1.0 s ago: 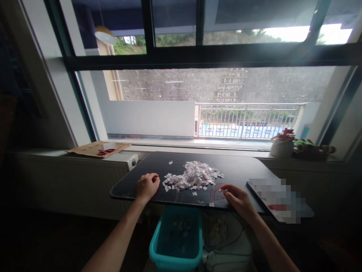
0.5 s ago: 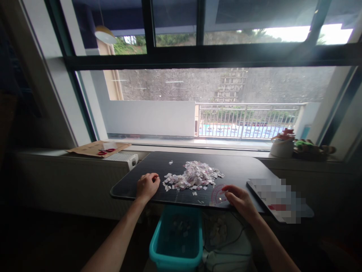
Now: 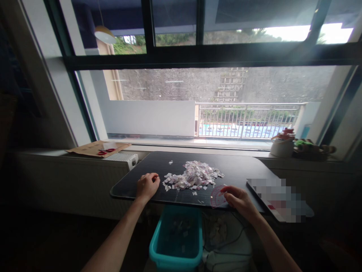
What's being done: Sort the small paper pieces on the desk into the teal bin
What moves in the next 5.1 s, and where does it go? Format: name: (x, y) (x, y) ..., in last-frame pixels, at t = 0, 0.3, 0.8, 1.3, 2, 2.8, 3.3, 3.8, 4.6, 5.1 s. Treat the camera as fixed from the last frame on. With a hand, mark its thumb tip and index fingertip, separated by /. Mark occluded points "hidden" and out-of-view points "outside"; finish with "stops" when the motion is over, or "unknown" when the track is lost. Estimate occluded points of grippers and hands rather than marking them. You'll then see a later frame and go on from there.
pink transparent protractor: (219, 197) (218, 184) (209, 184) (221, 191) (226, 222) (231, 229) (239, 235) (240, 234) (223, 186) (223, 194)
small paper scrap: hidden hidden (207, 195) (215, 197) (215, 198) (215, 198) (215, 198) (215, 198) (215, 198) (214, 203)
left hand: (157, 177)/(158, 178) (157, 177)/(158, 178) (157, 177)/(158, 177) (157, 177)/(158, 177) (157, 178)/(158, 178) (162, 221)/(160, 210) (161, 236)/(171, 217) (163, 230)/(171, 218) (159, 175)/(159, 174) (161, 177)/(161, 175)
right hand: (224, 195)/(221, 195) (222, 183)/(219, 182) (212, 186)/(210, 186) (227, 190)/(224, 187) (235, 227)/(234, 229) (238, 231)/(239, 235) (248, 236)/(247, 238) (250, 236)/(247, 238) (229, 185)/(227, 185) (231, 192)/(226, 190)

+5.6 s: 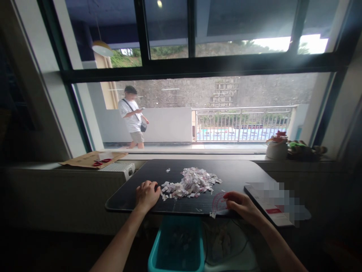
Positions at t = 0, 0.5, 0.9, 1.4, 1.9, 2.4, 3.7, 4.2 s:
pink transparent protractor: (220, 203) (221, 206) (215, 184) (215, 187) (217, 186) (215, 187) (205, 197) (201, 203)
right hand: (228, 203)/(223, 200) (227, 204)/(223, 202) (220, 186)/(218, 182) (222, 188)/(218, 185) (223, 188)/(220, 184) (221, 189)/(218, 186) (213, 195)/(210, 192) (207, 202)/(205, 201)

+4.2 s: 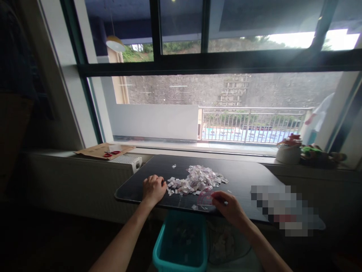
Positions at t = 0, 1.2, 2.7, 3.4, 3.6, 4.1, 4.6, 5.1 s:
pink transparent protractor: (206, 201) (225, 192) (225, 192) (225, 194) (223, 192) (223, 194) (224, 189) (223, 193)
right hand: (213, 201)/(210, 200) (231, 191)/(229, 190) (232, 192)/(230, 190) (231, 193)/(228, 192) (229, 193)/(227, 192) (230, 193)/(227, 193) (231, 191)/(229, 190) (231, 194)/(228, 193)

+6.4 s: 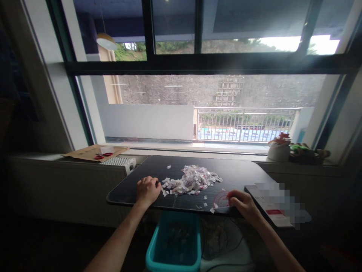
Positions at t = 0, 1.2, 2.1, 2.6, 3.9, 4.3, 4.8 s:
pink transparent protractor: (222, 199) (218, 200) (218, 200) (209, 201) (201, 184) (214, 190) (222, 187)
right hand: (232, 199)/(228, 201) (227, 199)/(224, 200) (223, 199)/(220, 199) (217, 200)/(215, 201) (207, 186)/(203, 187) (222, 190)/(219, 190) (228, 191)/(225, 186)

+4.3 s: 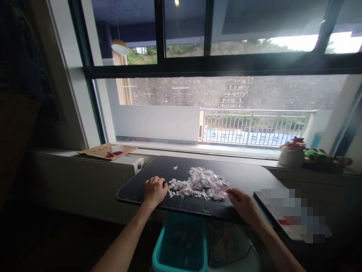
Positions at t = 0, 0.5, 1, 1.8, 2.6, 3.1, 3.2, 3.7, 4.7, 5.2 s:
pink transparent protractor: (222, 193) (230, 191) (226, 196) (226, 195) (228, 197) (228, 205) (227, 207) (225, 196) (223, 197) (221, 198)
right hand: (230, 194)/(226, 193) (237, 196)/(233, 190) (233, 198)/(228, 192) (236, 199)/(230, 195) (237, 198)/(232, 196) (237, 202)/(231, 200) (236, 203)/(230, 203) (233, 201)/(227, 197) (233, 201)/(227, 197) (228, 202)/(223, 198)

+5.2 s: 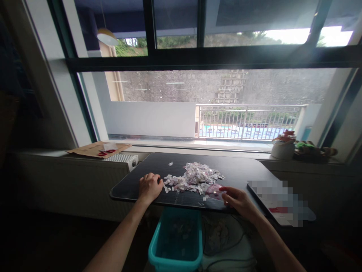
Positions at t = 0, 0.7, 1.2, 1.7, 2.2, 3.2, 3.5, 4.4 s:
pink transparent protractor: (215, 192) (218, 195) (218, 199) (215, 193) (199, 204) (224, 179) (223, 188) (223, 192)
right hand: (222, 195)/(218, 191) (226, 196)/(222, 197) (227, 196)/(222, 196) (223, 196)/(219, 194) (209, 204)/(208, 209) (228, 184)/(227, 184) (229, 189)/(227, 190) (230, 191)/(229, 193)

